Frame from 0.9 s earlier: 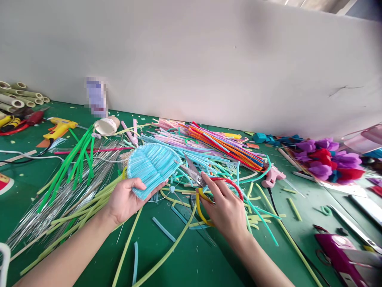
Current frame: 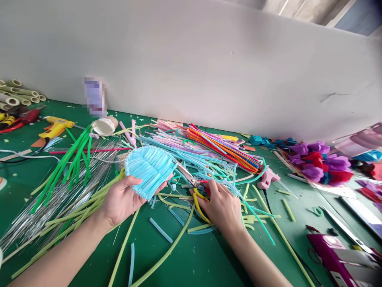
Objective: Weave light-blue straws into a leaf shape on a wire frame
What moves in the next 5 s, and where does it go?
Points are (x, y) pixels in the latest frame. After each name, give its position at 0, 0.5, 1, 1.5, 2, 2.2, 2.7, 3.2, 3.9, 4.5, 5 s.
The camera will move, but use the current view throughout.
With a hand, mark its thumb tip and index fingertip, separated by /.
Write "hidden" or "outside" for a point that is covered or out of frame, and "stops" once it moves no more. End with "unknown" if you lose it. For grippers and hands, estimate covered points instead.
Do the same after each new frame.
light-blue woven leaf on wire frame: (149, 170) (150, 171) (150, 170) (151, 173) (161, 182) (164, 188) (163, 188) (161, 187) (165, 186) stops
scissors with red and yellow handles: (196, 186) (197, 187) (198, 187) (206, 180) (203, 179) stops
left hand: (145, 178)/(157, 164) (144, 177)/(154, 162) (143, 175)/(152, 160) (144, 176)/(154, 161) (152, 185)/(158, 168) (159, 191)/(166, 175) (159, 191)/(170, 177) (157, 189)/(169, 177) (155, 178)/(169, 176) (152, 175)/(165, 171) (154, 177)/(167, 174)
right hand: (195, 190)/(208, 190) (200, 192)/(206, 191) (203, 193)/(205, 192) (205, 185)/(211, 188) (202, 186)/(193, 197) (197, 188)/(194, 200) (194, 188)/(193, 198) (192, 189)/(189, 198) (192, 193)/(194, 200) (195, 197)/(191, 201) (194, 197)/(191, 202)

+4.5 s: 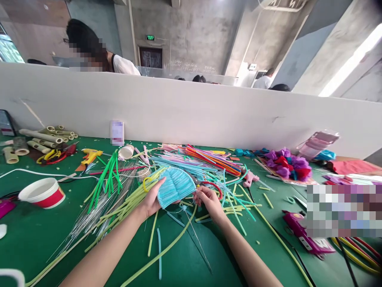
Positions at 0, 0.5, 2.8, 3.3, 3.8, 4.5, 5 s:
light-blue woven leaf on wire frame: (175, 186) (176, 187) hidden hidden (193, 177) (169, 157) (173, 158)
smartphone with lit screen: (117, 132) (117, 132) (154, 134) stops
left hand: (167, 179)/(174, 178) (168, 180)/(175, 180) (162, 135)/(150, 131) (162, 136)/(151, 132) (164, 136)/(165, 140) (172, 139)/(171, 140) (175, 141)/(175, 141)

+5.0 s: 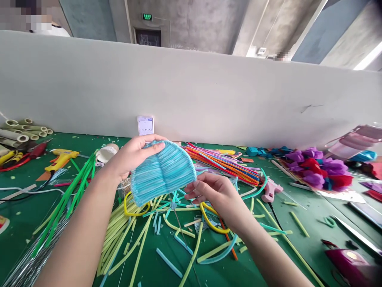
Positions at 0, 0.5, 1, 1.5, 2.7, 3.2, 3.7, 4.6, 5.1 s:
light-blue woven leaf on wire frame: (162, 171) (172, 176) (173, 179) (171, 151) (183, 234) (187, 239) (188, 243) (186, 256) (186, 258)
left hand: (166, 144)/(168, 142) (171, 153)/(175, 147) (174, 157)/(178, 150) (166, 146)/(162, 143) (171, 216)/(181, 204) (182, 235)/(184, 200) (185, 238)/(185, 200) (175, 220)/(189, 210) (177, 226)/(190, 212)
right hand: (191, 180)/(190, 189) (203, 168)/(197, 175) (205, 170)/(201, 180) (209, 176)/(202, 176) (208, 198)/(206, 205) (204, 202)/(204, 207) (206, 204)/(205, 211) (214, 232)/(212, 227) (214, 232)/(213, 232)

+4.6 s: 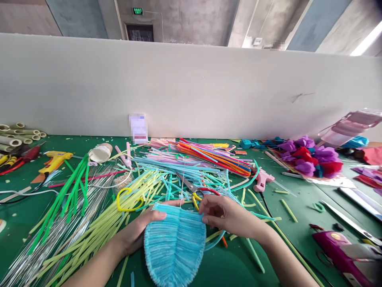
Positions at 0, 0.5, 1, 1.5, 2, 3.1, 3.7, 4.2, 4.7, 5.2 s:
light-blue woven leaf on wire frame: (175, 246) (176, 247) (177, 242) (178, 238) (176, 240) (186, 218) stops
left hand: (165, 212)/(180, 202) (166, 218)/(181, 204) (165, 216)/(177, 196) (165, 218)/(178, 196) (168, 211)/(178, 203) (135, 143)/(133, 144) (142, 138)/(136, 138) (139, 142)/(136, 140) stops
right hand: (204, 221)/(202, 217) (204, 222)/(204, 222) (203, 213)/(201, 212) (204, 211)/(205, 207) (197, 200)/(201, 208) (200, 195)/(203, 203) (200, 194)/(203, 203) (202, 194)/(202, 201) (205, 194)/(204, 199) (206, 197)/(201, 199)

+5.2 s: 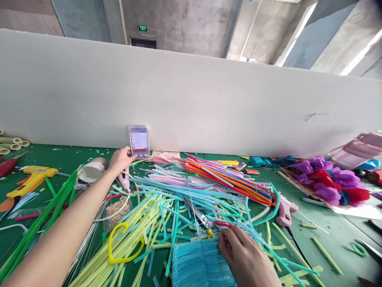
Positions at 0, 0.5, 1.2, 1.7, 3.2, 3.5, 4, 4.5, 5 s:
light-blue woven leaf on wire frame: (203, 266) (203, 271) outside outside (165, 281) (163, 276) (161, 273) (166, 280) outside
scissors with red and yellow handles: (209, 224) (209, 224) (209, 224) (209, 224) (234, 228) (245, 236) (217, 241) (214, 239) (217, 236)
left hand: (137, 156)/(134, 154) (135, 154)/(131, 146) (179, 272)/(174, 240) (172, 266)/(166, 243) (155, 286)/(140, 251) outside/(136, 248) outside/(142, 263) outside/(145, 262) outside/(145, 263)
right hand: (227, 239)/(218, 238) (224, 236)/(219, 237) (228, 239)/(221, 235) (219, 246)/(220, 247) (227, 260)/(223, 228) (232, 277)/(237, 221) (223, 260)/(217, 232) (220, 255)/(214, 229) (224, 250)/(217, 224)

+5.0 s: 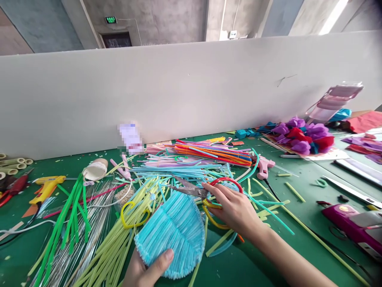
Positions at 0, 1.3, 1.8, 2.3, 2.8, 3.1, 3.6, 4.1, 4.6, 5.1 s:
light-blue woven leaf on wire frame: (171, 236) (172, 233) (173, 234) (173, 233) (173, 231) (175, 232) (172, 231) (175, 246) (176, 249) (177, 255)
left hand: (163, 242)/(154, 226) (166, 240)/(154, 223) (166, 238)/(155, 221) (166, 235)/(155, 221) (166, 236)/(156, 219) (167, 236)/(159, 217) (165, 238)/(155, 215) (166, 245)/(157, 218) stops
right hand: (211, 202)/(203, 185) (209, 203)/(207, 188) (205, 205)/(209, 201) (204, 207)/(210, 204) (206, 201)/(209, 202) (210, 203)/(210, 204) (207, 196)/(216, 199) (198, 217)/(195, 217) (203, 210)/(202, 223) (201, 214)/(200, 220)

